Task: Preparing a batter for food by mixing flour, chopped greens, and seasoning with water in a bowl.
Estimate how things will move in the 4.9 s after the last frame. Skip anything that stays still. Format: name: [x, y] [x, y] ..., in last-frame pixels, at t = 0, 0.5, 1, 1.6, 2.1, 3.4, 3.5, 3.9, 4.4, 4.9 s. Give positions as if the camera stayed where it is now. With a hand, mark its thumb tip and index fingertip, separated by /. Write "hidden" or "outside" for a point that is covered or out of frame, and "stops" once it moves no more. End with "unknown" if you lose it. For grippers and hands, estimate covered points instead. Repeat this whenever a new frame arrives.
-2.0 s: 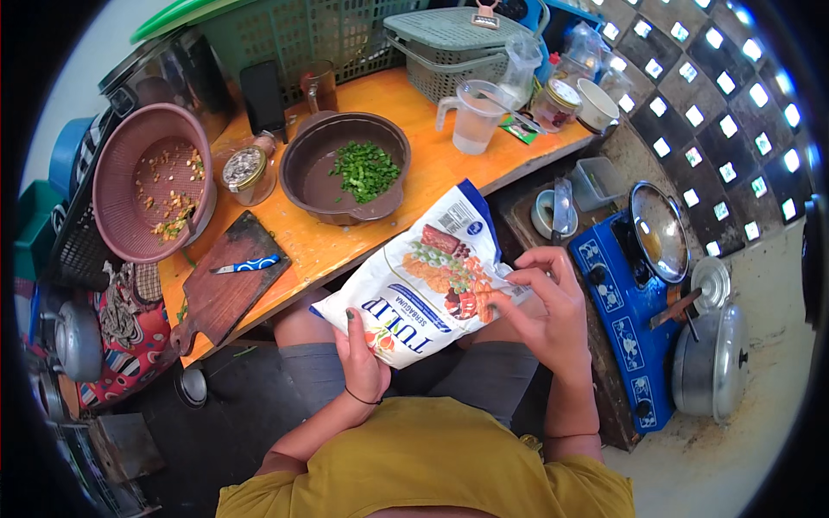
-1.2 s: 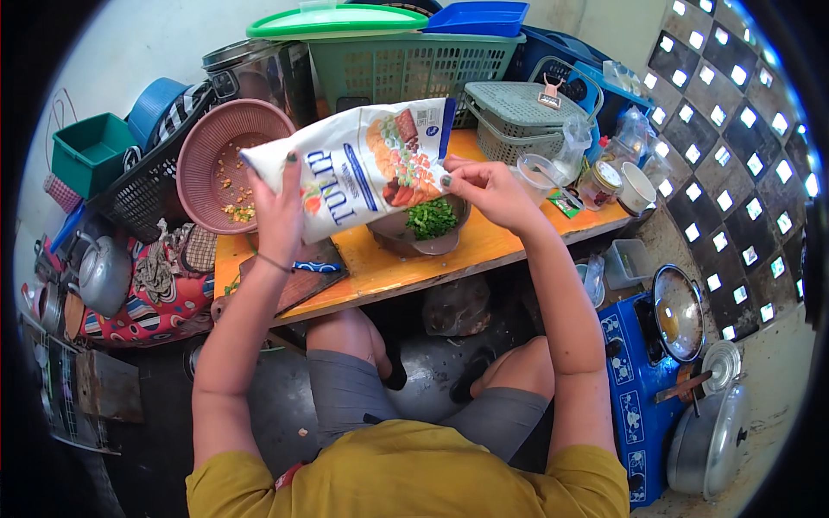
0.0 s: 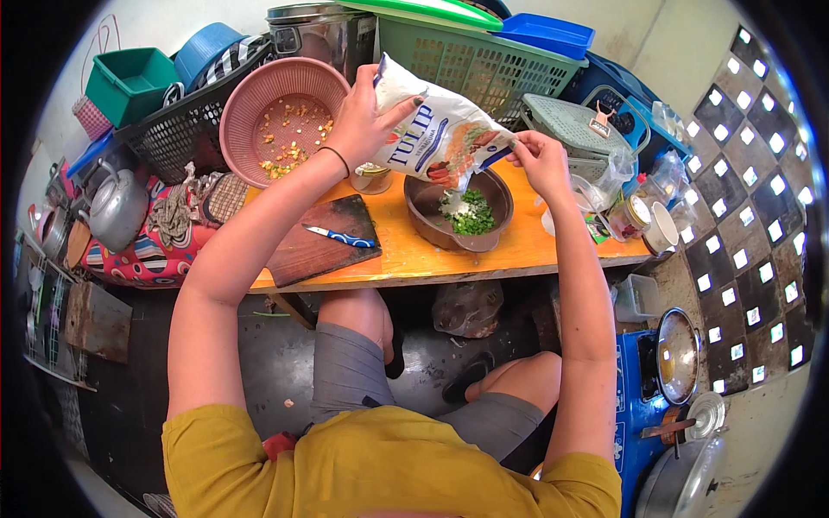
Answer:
white Tulip flour bag: [435, 132] [446, 130] [446, 127] [440, 124] [435, 126] [438, 121] [434, 124] [405, 148] [376, 137] [480, 95]
left hand: [414, 99]/[385, 77] [433, 96]/[406, 69] [434, 90]/[406, 65] [427, 86]/[399, 60] [419, 88]/[391, 64] [423, 84]/[394, 59] [411, 85]/[385, 61] [372, 122]/[342, 110] [302, 178]/[317, 159] [404, 125]/[437, 115]
right hand: [513, 142]/[510, 142] [521, 147]/[517, 146] [518, 145]/[514, 144] [516, 143]/[512, 142] [514, 140]/[511, 139] [518, 137]/[515, 135] [513, 137]/[510, 135] [488, 114]/[486, 111] [375, 45]/[378, 29] [502, 27]/[507, 21]

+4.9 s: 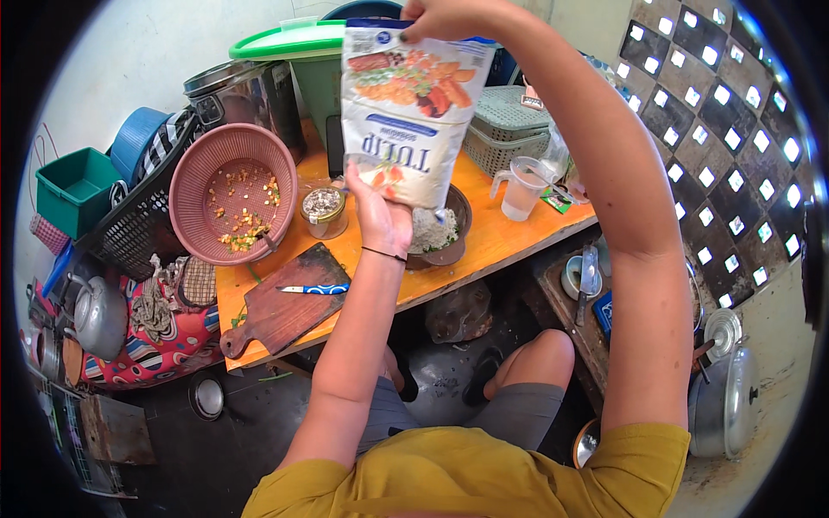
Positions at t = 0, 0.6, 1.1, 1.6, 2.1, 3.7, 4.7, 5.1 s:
white Tulip flour bag: [408, 114] [445, 112] [438, 126] stops
yellow seasoning sachet: hidden hidden hidden hidden [602, 124] [417, 170] [424, 177] [417, 180]
left hand: [344, 163]/[373, 142] [291, 276]/[297, 243] [308, 314]/[325, 274] [371, 331]/[390, 304] [378, 333]/[396, 308] [404, 186]/[398, 177] [411, 191]/[406, 174] [409, 192]/[404, 174]
right hand: [412, 37]/[415, 28] [453, 68]/[452, 62] [544, 62]/[549, 61] [579, 167]/[582, 163] [611, 129]/[613, 128] [446, 170]/[443, 166] [437, 180]/[433, 165] [431, 187]/[431, 175]

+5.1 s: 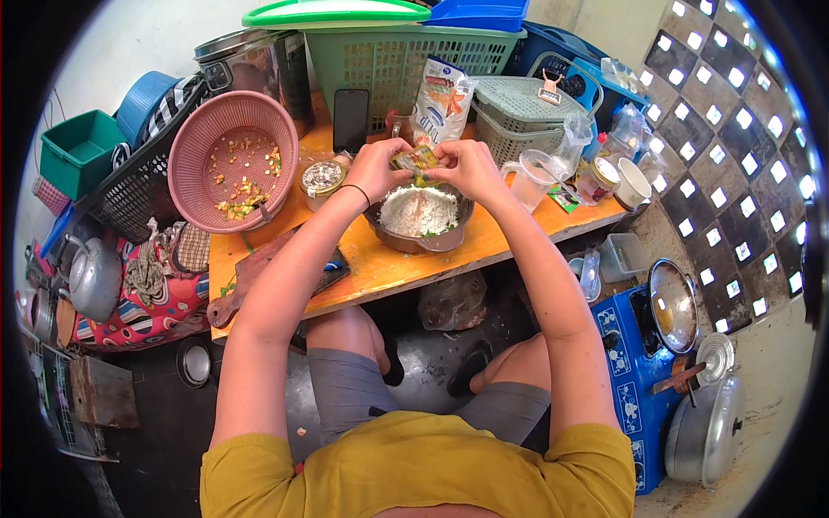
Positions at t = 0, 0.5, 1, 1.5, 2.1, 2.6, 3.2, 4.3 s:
yellow seasoning sachet: [418, 161] [580, 200] [459, 305] [441, 305] [441, 305] [441, 305] hidden hidden
clear plastic bag of white powder: [573, 144] [573, 144] [573, 144] [573, 144] [570, 147] [607, 91] [546, 238] [492, 187]
left hand: [410, 173]/[408, 154] [415, 218]/[417, 194] [394, 370]/[406, 347] [414, 364]/[429, 340] [424, 367]/[442, 340] [451, 359]/[469, 315] [524, 325]/[555, 248] [514, 179]/[540, 179]
right hand: [433, 170]/[434, 158] [577, 215]/[584, 203] [456, 311]/[465, 309] [560, 268]/[563, 265] [580, 117]/[581, 116] [642, 43]/[640, 42] [610, 146]/[596, 138] [455, 155]/[468, 157]

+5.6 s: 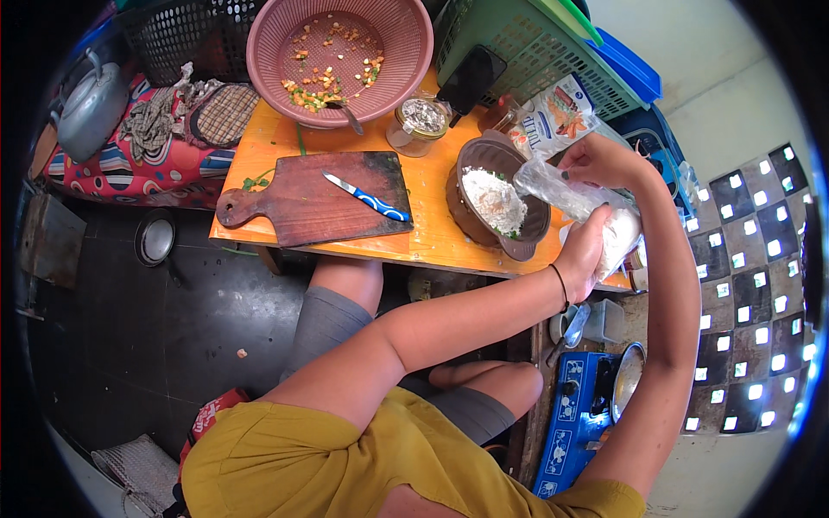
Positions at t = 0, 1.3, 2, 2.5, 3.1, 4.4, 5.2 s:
clear plastic bag of white powder: [586, 211] [586, 212] [586, 212] [586, 212] [585, 213] [559, 246] [624, 233]
left hand: [607, 204]/[629, 214] [611, 207]/[631, 219] [610, 205]/[631, 213] [610, 206]/[630, 214] [608, 206]/[628, 215] [544, 285]/[542, 260] [585, 261]/[612, 188]
right hand: [570, 180]/[564, 172] [575, 179]/[568, 171] [574, 178]/[567, 172] [578, 177]/[572, 171] [576, 180]/[570, 175] [584, 226]/[594, 188] [676, 219]/[673, 215]

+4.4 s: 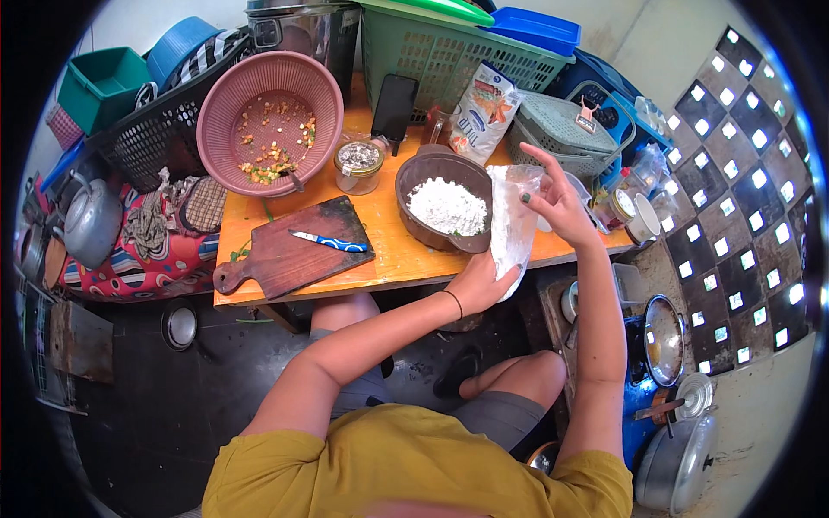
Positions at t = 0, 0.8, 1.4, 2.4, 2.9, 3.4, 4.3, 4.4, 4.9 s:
clear plastic bag of white powder: [513, 227] [555, 186] [634, 145] [597, 179] stops
yellow seasoning sachet: hidden hidden hidden hidden hidden [599, 192] [650, 210] [639, 219] [587, 257]
left hand: [517, 269]/[511, 246] [535, 230]/[528, 150] [513, 195]/[460, 112] [538, 182]/[526, 176] [516, 138]/[502, 142] [521, 102]/[497, 112] [543, 180]/[548, 153] [584, 210]/[590, 175] [585, 229]/[587, 223]
right hand: [525, 197]/[524, 158] [605, 148]/[604, 147] [678, 107]/[678, 112] [603, 194]/[610, 192] [625, 220]/[618, 221] [593, 219]/[598, 203] [658, 242]/[664, 228] [655, 255]/[660, 237] [625, 254]/[630, 234]

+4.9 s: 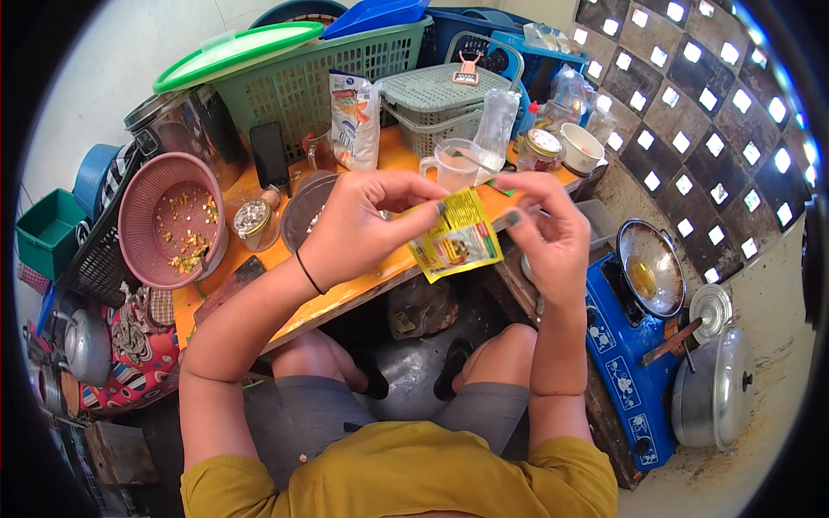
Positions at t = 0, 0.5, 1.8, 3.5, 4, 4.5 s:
yellow seasoning sachet: [453, 236] [425, 316] [403, 284] [362, 177] stops
left hand: [433, 206]/[442, 196] [421, 289]/[430, 289] [345, 333]/[342, 306] unknown
right hand: [506, 210]/[504, 183] [439, 288]/[438, 283] [403, 288]/[406, 262] [360, 185]/[361, 153] stops

